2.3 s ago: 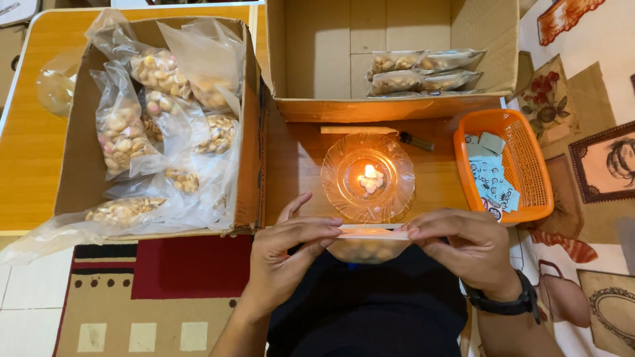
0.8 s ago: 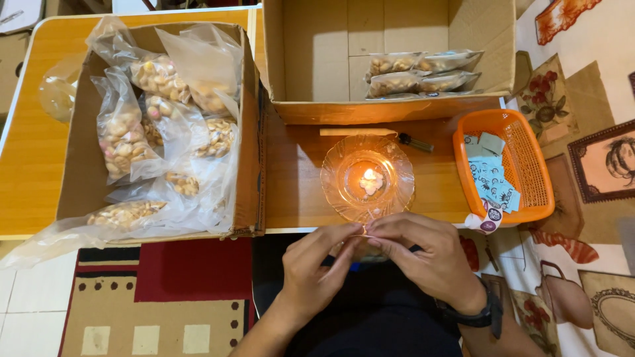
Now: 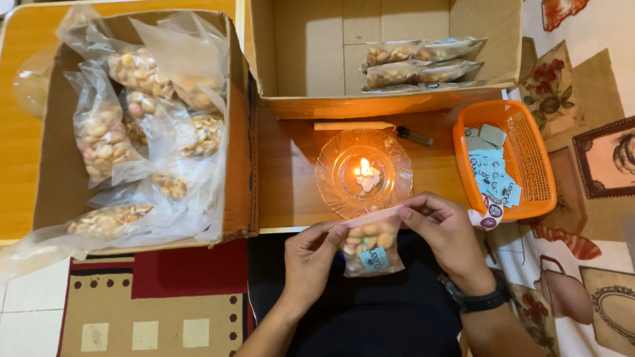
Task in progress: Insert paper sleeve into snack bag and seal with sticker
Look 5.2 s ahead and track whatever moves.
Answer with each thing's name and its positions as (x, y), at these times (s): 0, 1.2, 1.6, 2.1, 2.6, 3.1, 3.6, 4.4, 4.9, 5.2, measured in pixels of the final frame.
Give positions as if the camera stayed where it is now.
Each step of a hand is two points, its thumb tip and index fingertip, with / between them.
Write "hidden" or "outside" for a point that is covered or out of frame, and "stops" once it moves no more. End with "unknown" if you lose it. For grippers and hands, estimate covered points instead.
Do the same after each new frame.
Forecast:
clear snack bag with blue label: (372, 245) (392, 215) (398, 208) (393, 191) (390, 186) (387, 192) (387, 199) (388, 188) (394, 181) (398, 179)
left hand: (343, 228)/(351, 226) (366, 207)/(369, 209) (369, 205)/(368, 208) (358, 186)/(351, 199) (359, 182)/(350, 195) (352, 194)/(345, 205) (349, 207)/(346, 219) (354, 191)/(349, 202) (359, 182)/(354, 192) (364, 178)/(359, 188)
right hand: (401, 213)/(400, 209) (411, 183)/(406, 184) (410, 174)/(405, 176) (393, 152)/(393, 158) (388, 147)/(390, 156) (382, 156)/(382, 165) (382, 171)/(393, 178) (382, 151)/(385, 162) (388, 146)/(390, 151) (394, 143)/(398, 145)

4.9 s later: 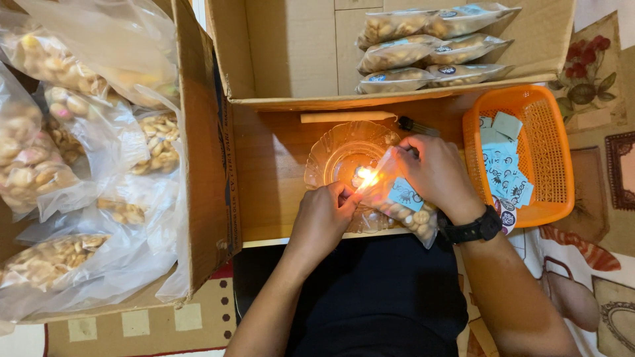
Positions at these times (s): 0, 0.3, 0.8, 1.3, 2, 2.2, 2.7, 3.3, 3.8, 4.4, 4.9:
clear snack bag with blue label: (401, 196) (405, 191) (417, 181) (442, 194) (455, 301) (452, 302) (416, 301) (380, 308) (378, 303) (378, 295) (375, 297)
left hand: (360, 198)/(353, 208) (365, 192)/(358, 202) (358, 202)/(350, 213) (349, 239)/(348, 240) (399, 311)/(390, 297) (397, 312)/(394, 309) (378, 320)/(373, 323) (373, 313)/(379, 299) (370, 300)/(375, 291) (369, 291)/(371, 282) (358, 280)/(367, 274)
right hand: (394, 152)/(395, 156) (400, 148)/(403, 147) (420, 136)/(418, 137) (464, 148)/(461, 159) (513, 281)/(495, 261) (512, 286)/(496, 267) (476, 284)/(455, 271) (384, 303)/(385, 298) (381, 296)/(379, 288) (387, 288)/(381, 276) (407, 268)/(401, 269)

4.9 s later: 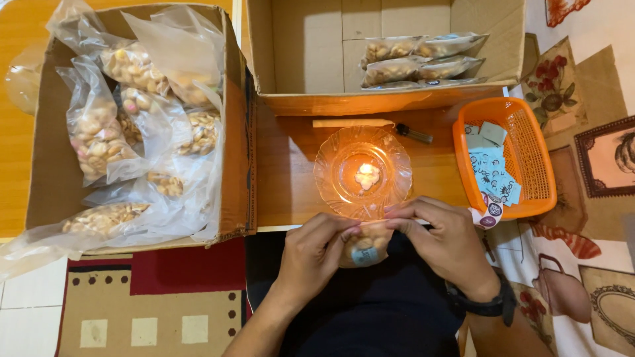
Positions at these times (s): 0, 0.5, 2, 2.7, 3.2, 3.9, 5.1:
clear snack bag with blue label: (364, 244) (389, 223) (387, 197) (388, 192) (392, 184) (409, 191) (363, 251)
left hand: (351, 229)/(358, 224) (371, 204)/(372, 204) (351, 199)/(345, 214) (352, 196)/(347, 210) (356, 185)/(352, 199) (377, 195)/(373, 202) (356, 255)/(359, 248)
right hand: (391, 220)/(387, 224) (409, 186)/(401, 182) (380, 162)/(378, 164) (380, 159)/(379, 163) (384, 149)/(384, 151) (407, 152)/(406, 152) (368, 255)/(364, 245)

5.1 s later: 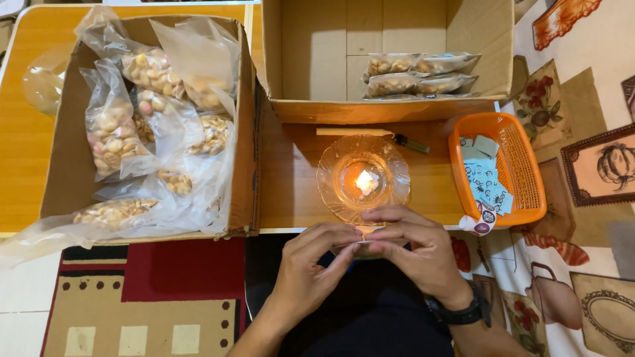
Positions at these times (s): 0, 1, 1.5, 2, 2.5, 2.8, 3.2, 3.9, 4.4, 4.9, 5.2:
clear snack bag with blue label: (365, 242) (353, 237) (360, 234) (346, 224) (344, 209) (347, 199) (352, 194) (367, 204) (368, 202) (358, 194) (353, 190)
left hand: (358, 245)/(362, 238) (342, 236)/(344, 234) (345, 232)/(350, 228) (343, 213)/(334, 183) (351, 196)/(341, 168) (350, 184)/(345, 161) (357, 177)/(349, 161) (372, 186)/(363, 169) (372, 182)/(362, 167) (361, 174)/(351, 161) (355, 170)/(346, 156)
right hand: (369, 246)/(365, 237) (374, 233)/(372, 227) (391, 226)/(379, 226) (366, 208)/(366, 204) (375, 192)/(374, 186) (378, 188)/(376, 183) (384, 184)/(382, 178) (400, 193)/(396, 189) (400, 192)/(397, 186) (388, 183)/(385, 179) (384, 178)/(382, 173)

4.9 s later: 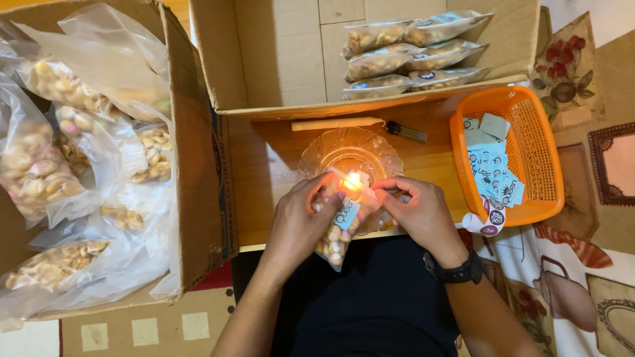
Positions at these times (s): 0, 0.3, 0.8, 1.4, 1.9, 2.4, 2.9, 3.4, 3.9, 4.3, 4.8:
clear snack bag with blue label: (343, 214) (336, 211) (317, 207) (293, 223) (316, 264) (335, 282) (336, 298) (352, 291) (352, 295) (335, 297) (336, 305)
left hand: (344, 197)/(331, 175) (336, 191)/(325, 170) (316, 188)/(308, 166) (290, 215)/(280, 184) (303, 276)/(279, 253) (323, 293)/(300, 271) (332, 323)/(295, 263) (355, 286)/(358, 275) (343, 296)/(343, 290) (331, 302)/(315, 272) (327, 301)/(315, 286)
right hand: (378, 195)/(375, 190) (374, 191)/(370, 182) (380, 187)/(378, 184) (388, 195)/(382, 193) (397, 226)/(381, 216) (378, 290)/(364, 233) (369, 287)/(367, 282) (368, 287)/(368, 279) (358, 292)/(362, 287) (348, 296)/(346, 291) (349, 299)/(347, 293)

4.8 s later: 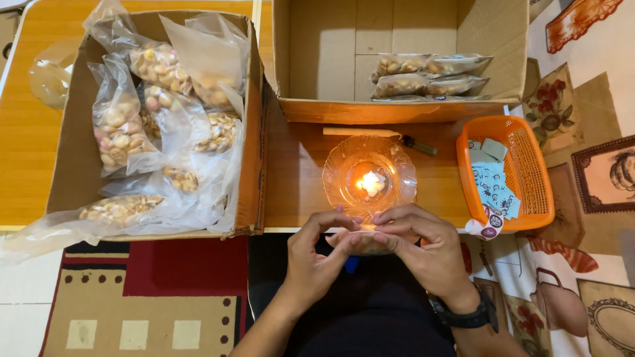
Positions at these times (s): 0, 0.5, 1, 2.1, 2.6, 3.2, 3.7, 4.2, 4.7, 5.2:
clear snack bag with blue label: (365, 241) (366, 238) (371, 237) (369, 234) (363, 229) (355, 211) (355, 194) (361, 196) (373, 203) (357, 193)
left hand: (359, 235)/(350, 224) (368, 242)/(366, 233) (358, 233)/(359, 229) (350, 224)/(354, 221) (358, 220)/(351, 197) (358, 213)/(335, 175) (364, 186)/(347, 159) (372, 188)/(355, 164) (382, 196)/(364, 172) (366, 184)/(348, 162)
right hand: (376, 238)/(374, 234) (369, 234)/(371, 227) (377, 237)/(376, 226) (396, 228)/(399, 221) (385, 222)/(383, 218) (386, 195)/(383, 190) (384, 181)/(394, 179) (389, 184)/(403, 183) (402, 191)/(414, 190) (389, 182)/(397, 176)

